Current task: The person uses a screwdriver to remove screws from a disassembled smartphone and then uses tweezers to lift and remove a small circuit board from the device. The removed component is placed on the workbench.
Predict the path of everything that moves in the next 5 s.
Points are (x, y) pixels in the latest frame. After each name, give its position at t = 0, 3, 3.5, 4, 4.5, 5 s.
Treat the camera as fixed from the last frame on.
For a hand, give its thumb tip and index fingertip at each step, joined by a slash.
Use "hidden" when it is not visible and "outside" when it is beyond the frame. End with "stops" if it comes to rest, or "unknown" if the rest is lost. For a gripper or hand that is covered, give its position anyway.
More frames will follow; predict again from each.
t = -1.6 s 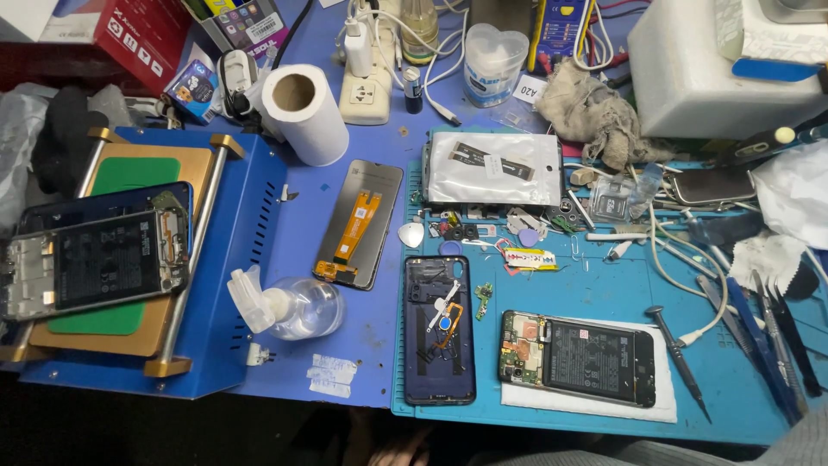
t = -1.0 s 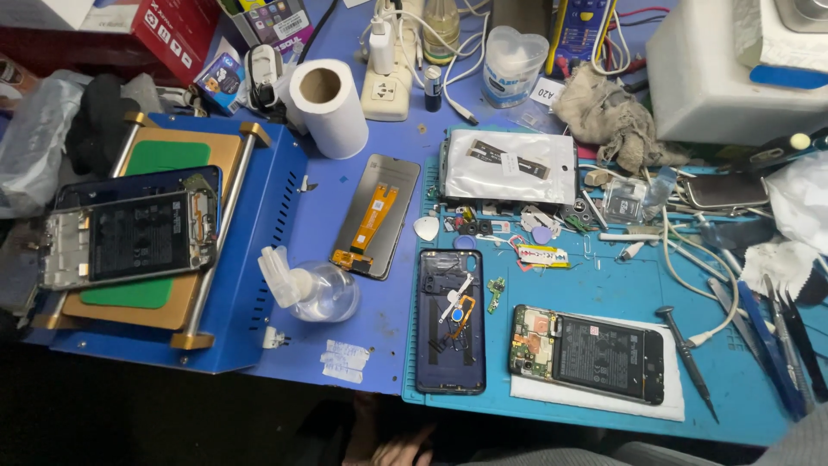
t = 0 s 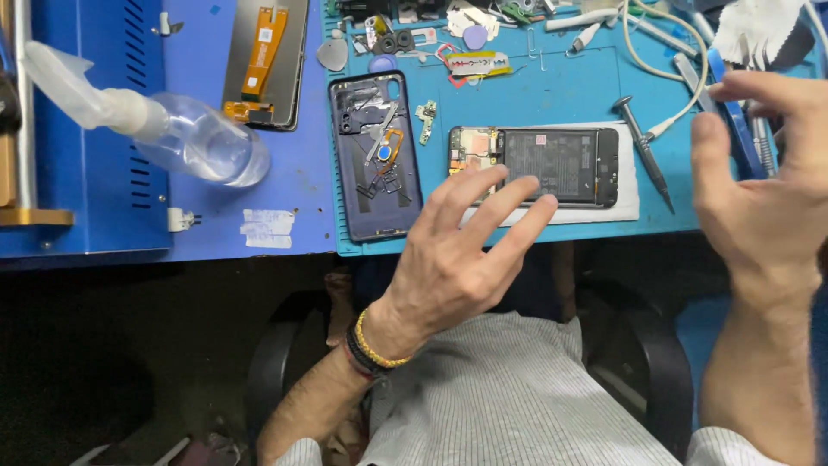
dark precision screwdriver with silver cap: (644, 153) (644, 153) (644, 153) (644, 153) (657, 128) (722, 141)
left hand: (518, 227)/(549, 204) (536, 212)/(547, 196) (536, 212)/(547, 196) (535, 208)/(538, 204) (539, 222)/(544, 213) (553, 211)/(551, 205)

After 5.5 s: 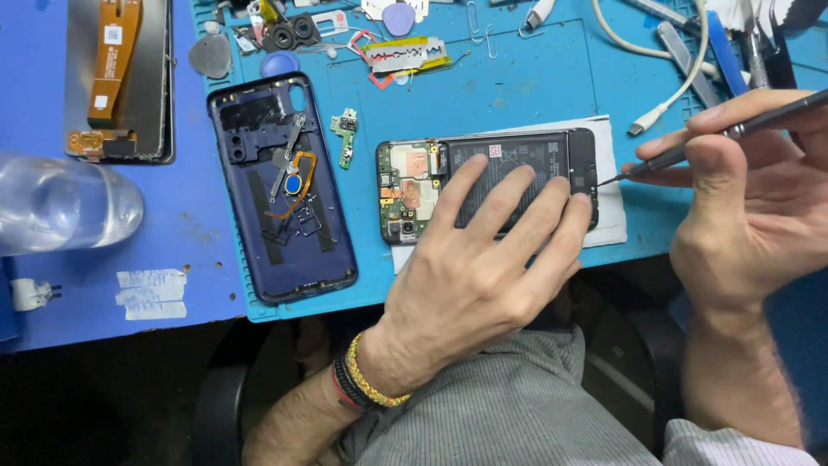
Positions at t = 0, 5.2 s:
dark precision screwdriver with silver cap: (724, 136) (692, 181)
left hand: (586, 242)/(580, 202) (704, 196)/(650, 172)

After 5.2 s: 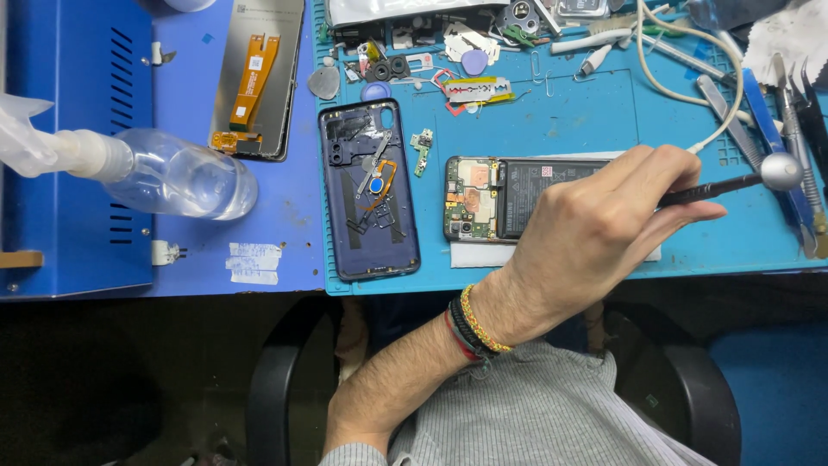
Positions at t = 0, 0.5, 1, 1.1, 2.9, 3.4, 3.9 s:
dark precision screwdriver with silver cap: (705, 192) (706, 192) (712, 177) (709, 178) (774, 185) (753, 188) (753, 192)
left hand: (722, 212)/(680, 193) (721, 213)/(682, 191) (725, 208)/(680, 182) (723, 206)/(676, 181) (663, 204)/(654, 210) (654, 189)/(643, 206) (655, 186)/(643, 197)

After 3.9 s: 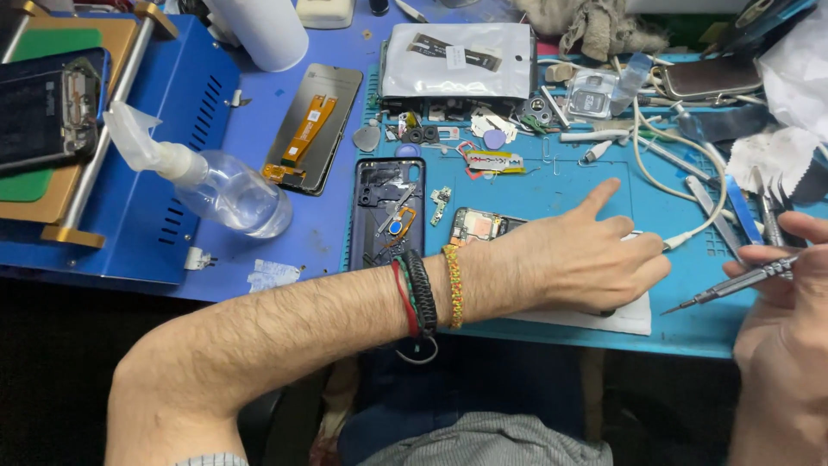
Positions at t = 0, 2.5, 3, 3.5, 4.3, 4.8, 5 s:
dark precision screwdriver with silver cap: (740, 282) hidden hidden (761, 306) (698, 261) (695, 254) (692, 255)
left hand: (644, 260)/(633, 269) (607, 247)/(596, 251) (390, 251)/(387, 252) (576, 298)/(564, 270) (616, 307)/(585, 230) stops

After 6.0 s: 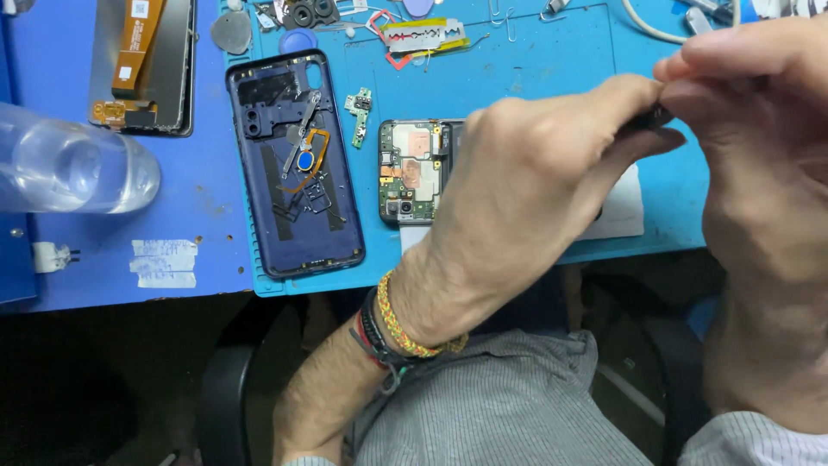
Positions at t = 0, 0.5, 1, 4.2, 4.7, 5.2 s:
dark precision screwdriver with silver cap: (657, 116) (652, 113) (661, 121) (733, 54) (649, 152) (649, 152)
left hand: (674, 139)/(654, 110) (660, 146)/(629, 107) (658, 179)/(612, 115) (324, 197)/(311, 195) (583, 239)/(522, 114) (564, 257)/(508, 118)
right hand: (679, 68)/(696, 53) (687, 100)/(702, 26) (716, 84)/(743, 41) (721, 86)/(709, 51) (593, 195)/(614, 105) (578, 232)/(591, 111)

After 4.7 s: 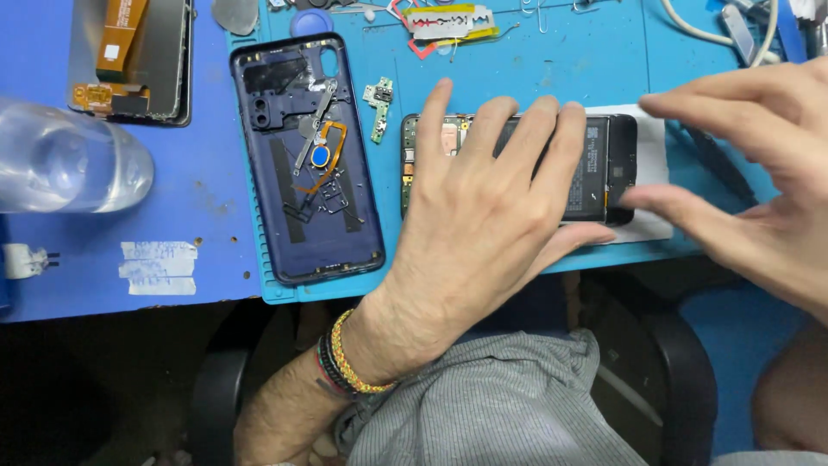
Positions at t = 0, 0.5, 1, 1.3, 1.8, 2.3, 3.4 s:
slim metal blade tool: hidden hidden hidden (815, 75) (815, 75) hidden (756, 251)
left hand: (616, 239)/(567, 107) (593, 258)/(551, 110) (593, 253)/(547, 114) (598, 241)/(569, 126) (599, 237)/(594, 163) (591, 238)/(593, 166) (596, 225)/(590, 141)
right hand: (627, 194)/(654, 100) (604, 231)/(624, 106) (628, 205)/(637, 107) (792, 138)/outside (770, 141)/(813, 107) (827, 78)/outside (712, 265)/(682, 252)

